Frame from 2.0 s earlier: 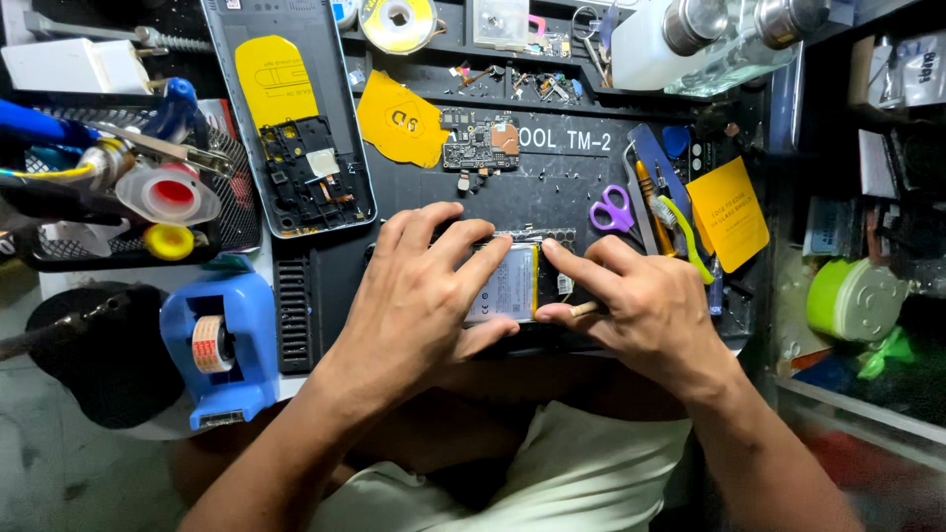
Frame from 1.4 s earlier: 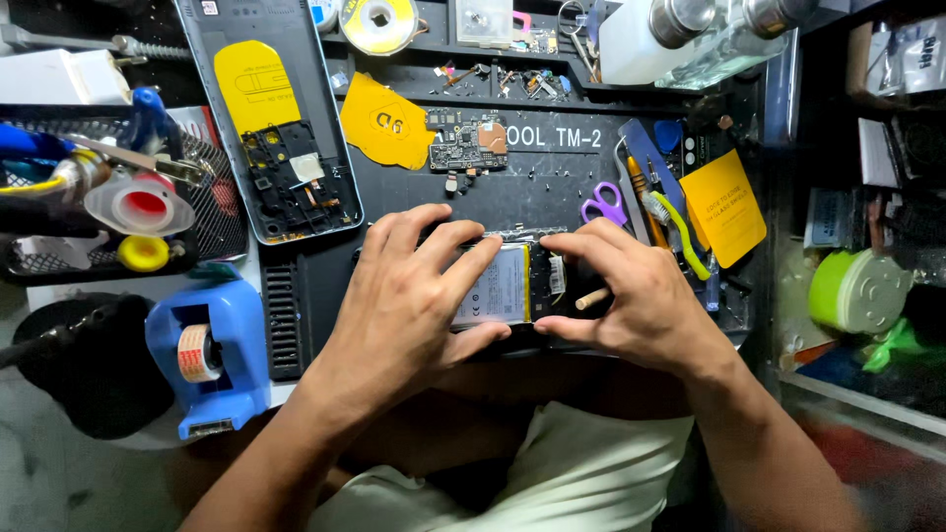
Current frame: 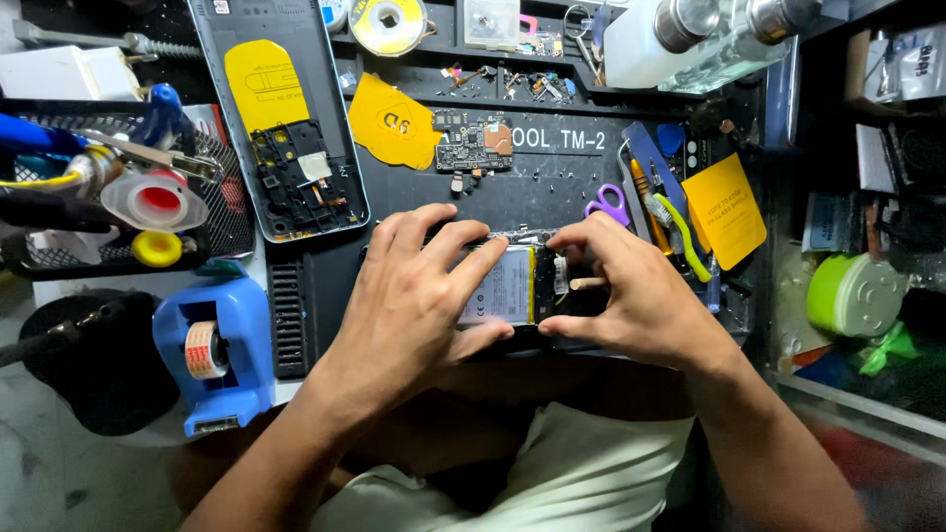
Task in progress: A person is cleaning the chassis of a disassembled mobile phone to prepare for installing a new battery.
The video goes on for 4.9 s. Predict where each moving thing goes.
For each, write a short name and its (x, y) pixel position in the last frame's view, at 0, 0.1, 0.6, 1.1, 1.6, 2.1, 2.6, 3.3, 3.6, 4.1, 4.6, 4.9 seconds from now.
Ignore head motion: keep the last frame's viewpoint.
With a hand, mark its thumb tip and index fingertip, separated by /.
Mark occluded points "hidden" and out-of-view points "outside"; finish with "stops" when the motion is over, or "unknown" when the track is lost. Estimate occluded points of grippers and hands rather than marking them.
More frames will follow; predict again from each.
wooden-handled brush: (599, 282) (598, 285) (612, 300) (606, 295) (598, 287) (603, 285) (596, 298) (623, 307) (629, 359) (620, 346) stops
left hand: (501, 335)/(499, 241) (501, 336)/(501, 242) (503, 336)/(499, 242) (502, 335)/(500, 242) (503, 336)/(500, 242) (501, 339)/(500, 242) (503, 339)/(501, 242) (498, 357)/(505, 239) (500, 339)/(504, 243) (522, 326)/(510, 241) (512, 348)/(496, 265) (507, 350)/(512, 237)
right hand: (544, 330)/(551, 253) (546, 330)/(551, 254) (545, 332)/(583, 256) (546, 333)/(566, 251) (546, 334)/(556, 251) (544, 335)/(552, 248) (545, 309)/(547, 253) (558, 303)/(561, 251) (555, 341)/(562, 316) (576, 320)/(562, 290) (567, 324)/(557, 306) (564, 335)/(550, 325)

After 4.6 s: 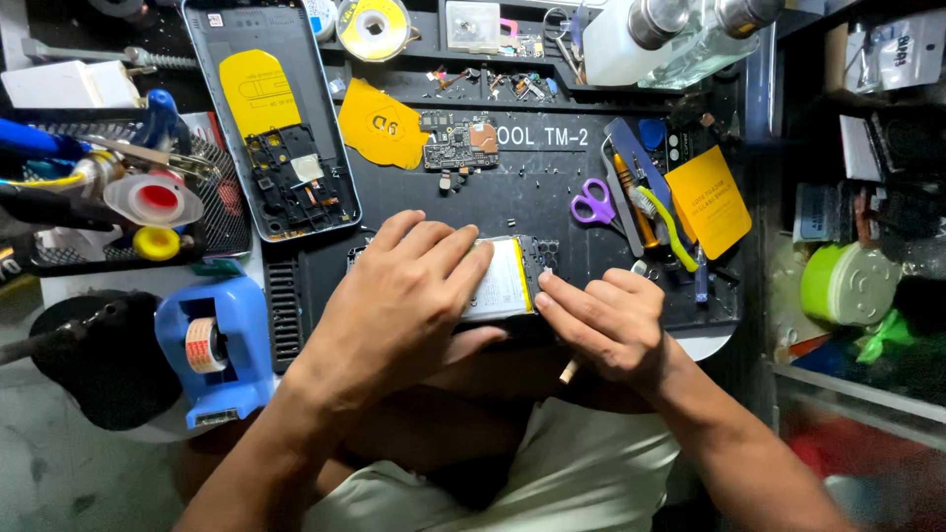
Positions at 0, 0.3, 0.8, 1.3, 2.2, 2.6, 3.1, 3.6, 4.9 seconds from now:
open phone chassis with battery: (455, 281) (454, 286) (457, 302) (455, 315) (452, 308) (454, 274) (452, 273) (454, 271) (473, 275)
black speaker module with white label: (545, 272) (544, 278) (550, 294) (549, 309) (547, 307) (542, 275) (545, 267) (546, 271) (566, 269)
wooden-handled brush: (599, 325) (600, 332) (615, 340) (609, 328) (614, 313) (613, 342) (594, 332) (603, 336) (607, 341)
left hand: (499, 340)/(480, 259) (494, 342)/(494, 232) (497, 346)/(511, 258) (533, 357)/(510, 273) (535, 357)/(508, 262) (496, 331)/(495, 223) (506, 324)/(496, 224) (492, 327)/(501, 228) (541, 287)/(550, 244)
right hand: (550, 313)/(541, 297) (548, 324)/(535, 315) (573, 336)/(550, 320) (567, 330)/(543, 308) (572, 318)/(549, 294) (561, 309)/(553, 291) (554, 326)/(533, 298) (540, 322)/(552, 289) (547, 328)/(549, 292)

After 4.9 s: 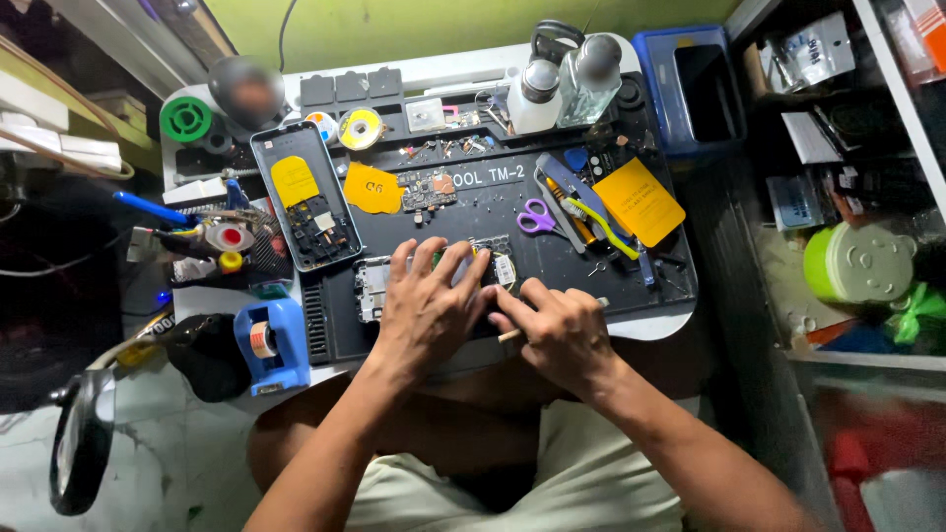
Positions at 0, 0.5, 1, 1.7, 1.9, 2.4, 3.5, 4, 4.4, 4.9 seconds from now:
wooden-handled brush: (544, 321) (536, 326) (531, 323) (540, 316) (540, 319) (543, 315) (534, 322) (504, 310) (506, 315) (512, 305)
left hand: (489, 287)/(487, 254) (476, 294)/(472, 249) (448, 324)/(443, 257) (493, 314)/(486, 256) (496, 309)/(486, 263) (485, 304)/(498, 260) (470, 319)/(447, 266) (453, 319)/(449, 295) stops
right hand: (494, 315)/(495, 290) (492, 318)/(496, 292) (489, 315)/(488, 292) (496, 311)/(492, 292) (498, 319)/(492, 299) (493, 319)/(495, 295) (487, 323)/(490, 294) (464, 314)/(480, 255) (471, 322)/(485, 263) (468, 307)/(484, 252)

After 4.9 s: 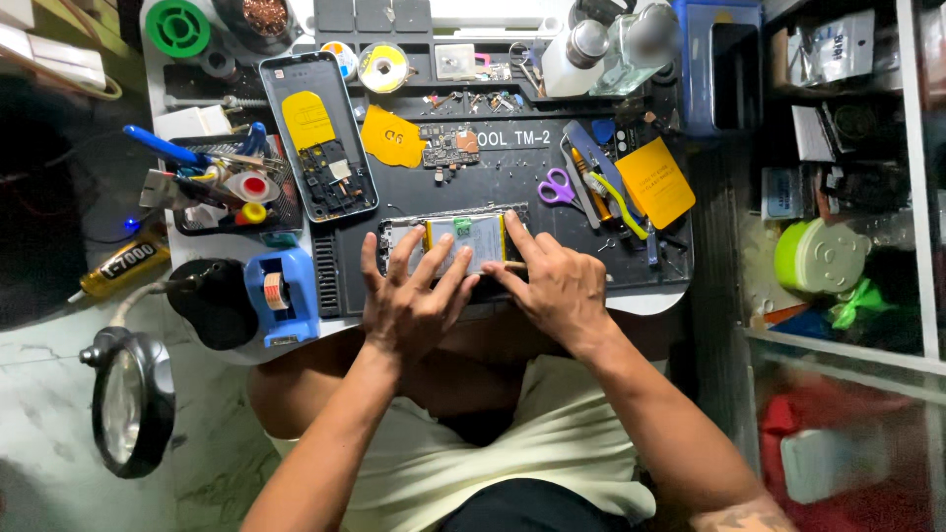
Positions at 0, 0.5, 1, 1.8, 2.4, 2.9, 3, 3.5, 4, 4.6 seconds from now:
wooden-handled brush: (529, 269) (541, 322) (585, 209) (573, 225) (630, 178) (630, 182) (630, 179) (639, 176) (637, 171) (637, 168)
lime green toothbrush: (621, 205) (621, 205) (621, 205) (621, 205) (621, 205) (635, 205) (633, 203) (632, 181) (631, 173) (632, 173)
yellow rectangular card: (655, 183) (655, 183) (655, 183) (655, 183) (660, 166) (674, 166) stops
right hand: (486, 267)/(506, 213) (497, 326)/(507, 284) (578, 214)/(571, 187) (578, 229)/(572, 222) (617, 211)/(621, 203) (616, 224)/(626, 202) (618, 223)/(624, 203) (634, 211)/(632, 190) (626, 218)/(616, 181) (616, 195)/(612, 177)

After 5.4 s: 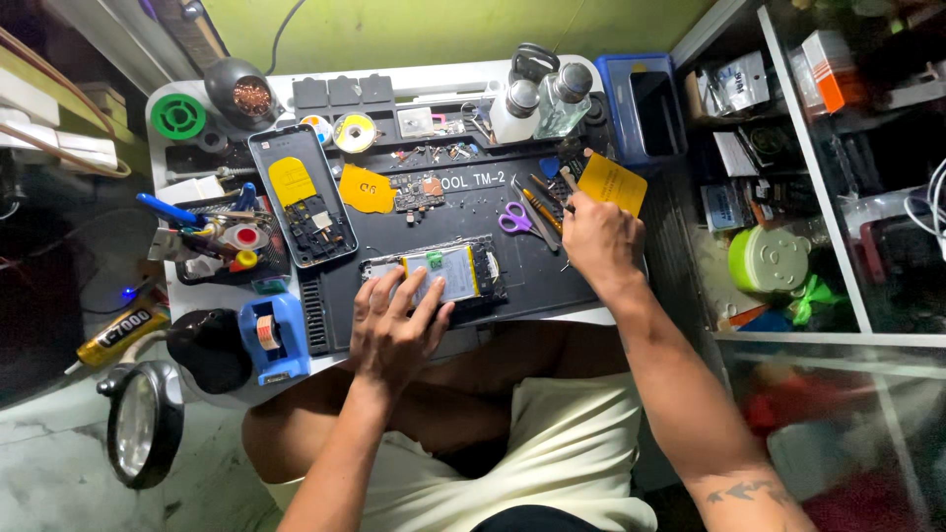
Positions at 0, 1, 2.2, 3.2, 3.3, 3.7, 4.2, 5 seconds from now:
silver precision screwdriver: hidden hidden (548, 210) (532, 220) (534, 230) (533, 231) (523, 217) (521, 215)
right hand: (571, 214)/(573, 209) (572, 196)/(572, 222) (510, 207)/(505, 197) (503, 219)/(503, 218) (504, 229)/(506, 223) (499, 234)/(513, 231) (485, 221)/(502, 217) (482, 218)/(501, 216)

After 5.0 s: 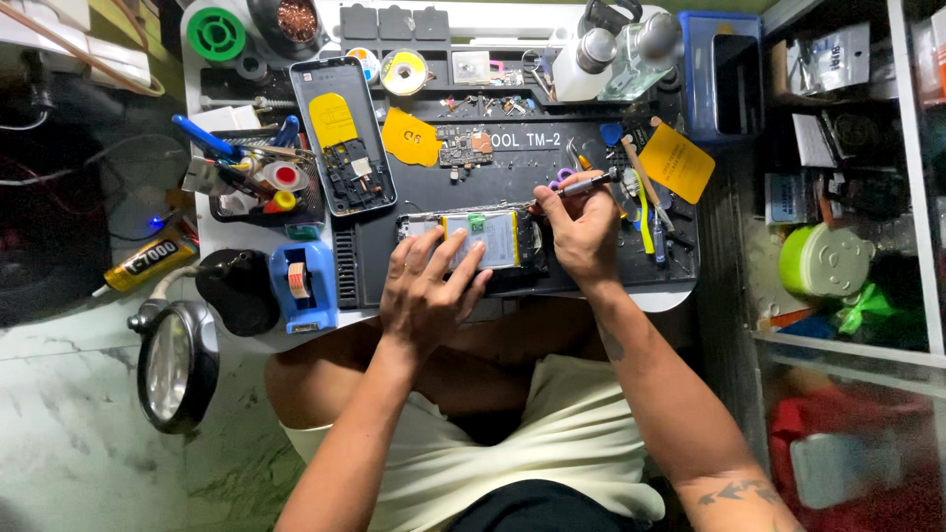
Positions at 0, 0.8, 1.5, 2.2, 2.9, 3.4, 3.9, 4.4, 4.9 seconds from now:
silver precision screwdriver: (581, 188) (585, 191) (584, 222) (579, 224) (579, 226) (578, 227) stops
left hand: (488, 270)/(481, 246) (486, 269)/(480, 247) (487, 268)/(481, 246) (486, 268)/(480, 246) (486, 269)/(483, 247) (482, 265)/(473, 239) (490, 252)/(480, 223) stops
right hand: (537, 187)/(557, 186) (544, 191)/(559, 188) (555, 212)/(563, 212) (548, 219)/(561, 217) (548, 219)/(561, 219) (550, 220)/(565, 219) (547, 222)/(563, 221) (545, 226)/(562, 225) (546, 228)/(560, 230)

